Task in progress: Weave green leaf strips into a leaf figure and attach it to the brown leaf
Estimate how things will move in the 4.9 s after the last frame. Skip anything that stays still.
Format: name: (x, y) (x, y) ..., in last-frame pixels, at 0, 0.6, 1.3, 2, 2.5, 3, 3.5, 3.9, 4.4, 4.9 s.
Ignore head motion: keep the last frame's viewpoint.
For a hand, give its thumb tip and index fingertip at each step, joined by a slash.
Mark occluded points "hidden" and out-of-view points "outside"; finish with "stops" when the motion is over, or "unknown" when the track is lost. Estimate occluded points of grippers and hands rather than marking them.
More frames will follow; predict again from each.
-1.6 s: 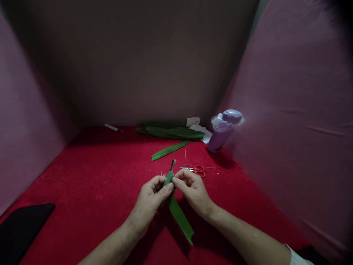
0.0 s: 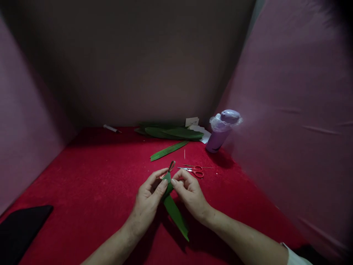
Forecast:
left hand: (169, 181)/(170, 174) (169, 180)/(169, 181) (166, 180)/(169, 183) (170, 182)/(169, 182) (171, 188)/(170, 183) (171, 191)/(172, 183) (169, 184)/(171, 183) (169, 185)/(170, 182) (171, 193)/(171, 181) (171, 186)/(171, 180)

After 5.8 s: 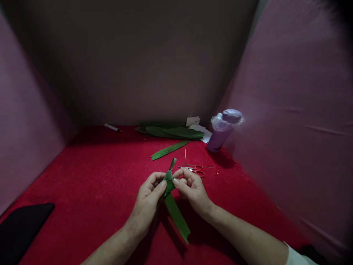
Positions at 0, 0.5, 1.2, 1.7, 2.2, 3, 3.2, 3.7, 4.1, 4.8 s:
left hand: (168, 181)/(171, 179) (175, 186)/(173, 180) (172, 183)/(171, 185) (173, 183)/(171, 185) (172, 184)/(172, 189) (170, 181)/(170, 187) (170, 181)/(170, 187) (171, 182)/(169, 190) (173, 182)/(172, 189) (170, 181)/(169, 189)

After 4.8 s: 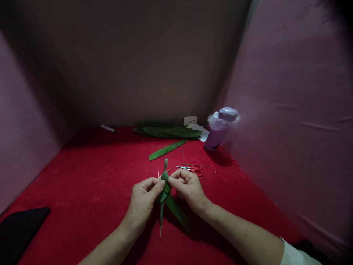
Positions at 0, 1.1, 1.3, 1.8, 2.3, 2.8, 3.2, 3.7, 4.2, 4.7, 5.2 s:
woven green leaf figure: (165, 188) (166, 186) (166, 186) (150, 177) (158, 181) (165, 186) stops
left hand: (167, 181)/(166, 190) (166, 180)/(167, 186) (167, 181)/(168, 186) (151, 169)/(153, 173) (159, 174)/(161, 178) (166, 180)/(167, 190) (166, 182)/(165, 191) (168, 182)/(168, 189) (169, 182)/(169, 183) (170, 182)/(168, 181) (168, 182)/(165, 183)
right hand: (169, 178)/(172, 183) (169, 178)/(172, 182) (169, 178)/(172, 183) (168, 177)/(167, 181) (170, 180)/(168, 182) (171, 179)/(168, 178) (173, 177)/(169, 175) (176, 172)/(172, 173) (175, 172)/(175, 173) stops

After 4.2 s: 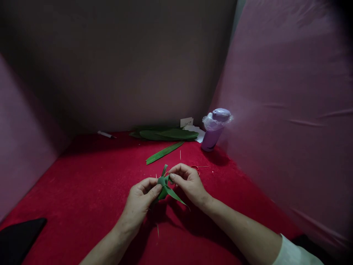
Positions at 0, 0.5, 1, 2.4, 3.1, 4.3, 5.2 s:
left hand: (165, 185)/(165, 186) (166, 185)/(164, 184) (164, 185)/(162, 187) (162, 183)/(161, 186) (163, 186)/(163, 190) (163, 185)/(162, 188) (164, 187)/(161, 193)

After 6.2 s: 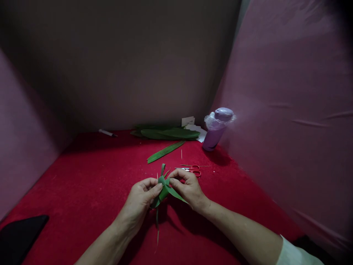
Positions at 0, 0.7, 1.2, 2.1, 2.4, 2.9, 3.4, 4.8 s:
left hand: (165, 185)/(163, 189) (165, 186)/(163, 189) (165, 184)/(163, 186) (163, 183)/(162, 184) (164, 184)/(162, 184) (162, 183)/(157, 180) (163, 184)/(162, 184) (162, 183)/(162, 186)
right hand: (170, 180)/(169, 183) (170, 178)/(167, 179) (171, 178)/(167, 180) (166, 185)/(165, 183) (163, 189)/(166, 186) (165, 186)/(169, 185) (165, 185)/(169, 185) (167, 184)/(168, 182)

